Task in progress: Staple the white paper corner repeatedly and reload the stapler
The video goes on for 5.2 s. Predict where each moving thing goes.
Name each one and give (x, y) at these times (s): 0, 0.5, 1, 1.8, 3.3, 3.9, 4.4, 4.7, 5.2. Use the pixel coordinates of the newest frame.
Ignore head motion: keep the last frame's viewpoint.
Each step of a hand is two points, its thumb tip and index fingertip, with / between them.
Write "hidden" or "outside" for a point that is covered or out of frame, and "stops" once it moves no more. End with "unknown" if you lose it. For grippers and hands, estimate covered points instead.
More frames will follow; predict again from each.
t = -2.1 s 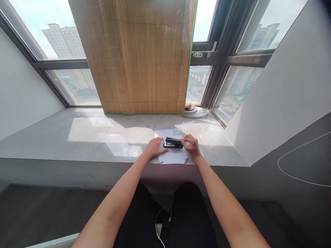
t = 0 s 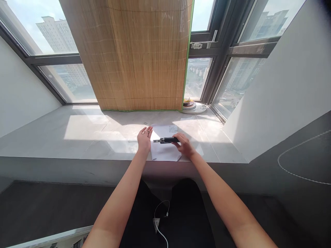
strip of staples: (146, 123) (146, 123) (146, 123) (146, 123) hidden (143, 137) (142, 136) (141, 135) (147, 138)
left hand: (148, 129)/(147, 127) (170, 135)/(169, 133) (176, 137)/(175, 133) (140, 136)/(134, 133) (145, 129)/(149, 127) (141, 137)/(144, 133) (141, 137)/(144, 137) (141, 134)/(144, 135) (150, 138)/(152, 136)
right hand: (173, 141)/(171, 138) (172, 141)/(170, 133) (175, 139)/(172, 134) (185, 127)/(185, 125) (186, 133)/(188, 130) (187, 133)/(187, 131) (168, 145)/(167, 138) (169, 146)/(166, 141) (169, 146)/(167, 142)

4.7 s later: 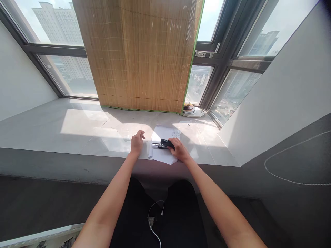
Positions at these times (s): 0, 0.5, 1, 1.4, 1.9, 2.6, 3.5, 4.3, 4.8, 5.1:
black stapler: (166, 144) (167, 145) (167, 145) (167, 145) (171, 146) (190, 136) (183, 127) (181, 131) stops
strip of staples: (143, 134) (150, 137) hidden hidden hidden hidden hidden hidden hidden hidden
left hand: (142, 133)/(145, 134) (151, 138)/(153, 136) (158, 146)/(161, 145) (157, 147)/(160, 146) (164, 150)/(167, 139) (164, 130)/(166, 127) (157, 123)/(157, 126) stops
right hand: (169, 146)/(166, 142) (169, 146)/(167, 142) (169, 147)/(167, 143) (170, 147)/(167, 143) (170, 146)/(170, 142) (189, 135)/(192, 134) (181, 126)/(181, 124) (177, 130)/(175, 128) stops

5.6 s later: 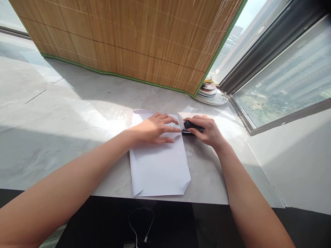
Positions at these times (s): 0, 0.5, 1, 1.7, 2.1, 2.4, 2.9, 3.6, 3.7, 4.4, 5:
black stapler: (193, 127) (190, 128) (185, 129) (184, 129) (184, 131) (193, 126) (201, 120) (161, 135) (164, 137) (106, 147) (106, 147)
white paper: (159, 154) (160, 155) (162, 155) (162, 155) (161, 155) (158, 153) (156, 149) (161, 150) (163, 150) (206, 156) (206, 156)
left hand: (172, 138)/(178, 132) (175, 149)/(184, 137) (175, 150)/(184, 139) (174, 150)/(184, 139) (174, 150)/(183, 140) (174, 150)/(181, 139) (163, 127)/(165, 127) (154, 104)/(157, 106) (152, 103)/(156, 106) (146, 104)/(146, 104) (146, 104)/(147, 103)
right hand: (188, 127)/(183, 123) (188, 129)/(182, 125) (188, 129)/(182, 127) (187, 130)/(181, 128) (184, 131)/(180, 131) (193, 125)/(189, 122) (195, 125)/(194, 115) (161, 140)/(156, 130) (164, 141)/(159, 132) (246, 111)/(242, 124) (220, 119)/(226, 127)

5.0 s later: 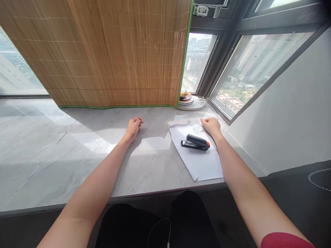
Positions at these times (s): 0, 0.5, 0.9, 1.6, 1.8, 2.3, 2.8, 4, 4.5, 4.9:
black stapler: (196, 143) (196, 143) (196, 143) (196, 143) (196, 143) (196, 143) (196, 143) (196, 143) (196, 143) (121, 152)
white paper: (198, 152) (198, 152) (194, 150) (135, 161) (125, 161) (126, 164) stops
left hand: (141, 124)/(142, 123) (142, 124)/(142, 124) (138, 127)/(141, 123) (86, 154)/(85, 147) (86, 154)/(84, 147) (87, 155)/(87, 149) (88, 153)/(86, 148) (86, 154)/(85, 150) stops
right hand: (202, 120)/(208, 125) (185, 125)/(183, 120) (185, 125)/(182, 120) (132, 131)/(130, 125) (122, 130)/(121, 123) (183, 138)/(186, 142) outside unknown

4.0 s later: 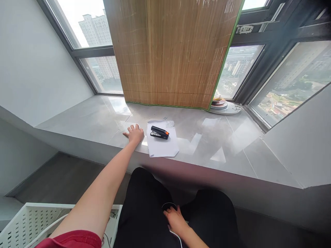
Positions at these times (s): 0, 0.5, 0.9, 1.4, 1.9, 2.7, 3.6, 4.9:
black stapler: (160, 133) (160, 133) (158, 132) (160, 133) (184, 134) (185, 138) (184, 138) (182, 139)
white paper: (162, 139) (162, 139) (162, 139) (162, 139) (162, 139) (183, 143) stops
left hand: (139, 129)/(138, 127) (139, 128)/(138, 127) (138, 128)/(138, 127) (139, 129)/(138, 126) (140, 129)/(140, 127) (169, 139)/(169, 137) (169, 140)/(170, 140) (156, 130)/(159, 128)

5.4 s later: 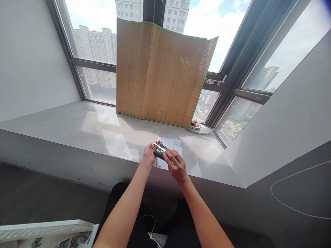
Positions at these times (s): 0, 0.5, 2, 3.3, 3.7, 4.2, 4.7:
black stapler: (163, 153) (164, 150) (172, 151) stops
left hand: (153, 143)/(157, 140) (152, 144)/(155, 141) (148, 148)/(145, 144) (152, 135)/(155, 131) (152, 140)/(153, 140) (153, 138)/(156, 137) (158, 138)/(160, 139)
right hand: (168, 158)/(161, 155) (174, 154)/(169, 150) (194, 137)/(193, 137) (188, 152)/(190, 148) stops

